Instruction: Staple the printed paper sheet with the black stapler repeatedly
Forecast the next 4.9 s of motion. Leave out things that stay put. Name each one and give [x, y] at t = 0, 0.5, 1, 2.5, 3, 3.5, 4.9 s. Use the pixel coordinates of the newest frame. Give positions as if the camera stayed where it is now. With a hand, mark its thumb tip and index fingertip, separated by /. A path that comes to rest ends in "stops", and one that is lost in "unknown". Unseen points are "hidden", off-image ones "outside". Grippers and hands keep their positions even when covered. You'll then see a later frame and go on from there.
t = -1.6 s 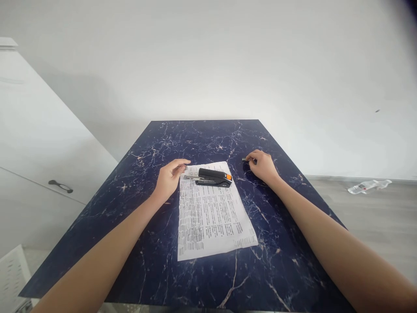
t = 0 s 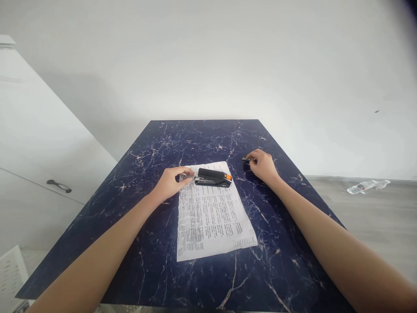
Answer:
black stapler: [214, 177] [214, 177] [214, 177] [239, 163] [229, 182] [222, 193] [225, 187]
printed paper sheet: [212, 211] [212, 211] [212, 211] [208, 208] [202, 198] [198, 202] [198, 202]
left hand: [191, 179]/[194, 176] [191, 179]/[194, 179] [185, 179]/[187, 180] [188, 176]/[188, 174] [180, 170]/[180, 167] stops
right hand: [253, 160]/[246, 161] [253, 161]/[246, 161] [239, 162]/[234, 160] [239, 164]/[237, 156] [227, 187]/[221, 179] [219, 183]/[209, 176] [225, 178]/[227, 190]

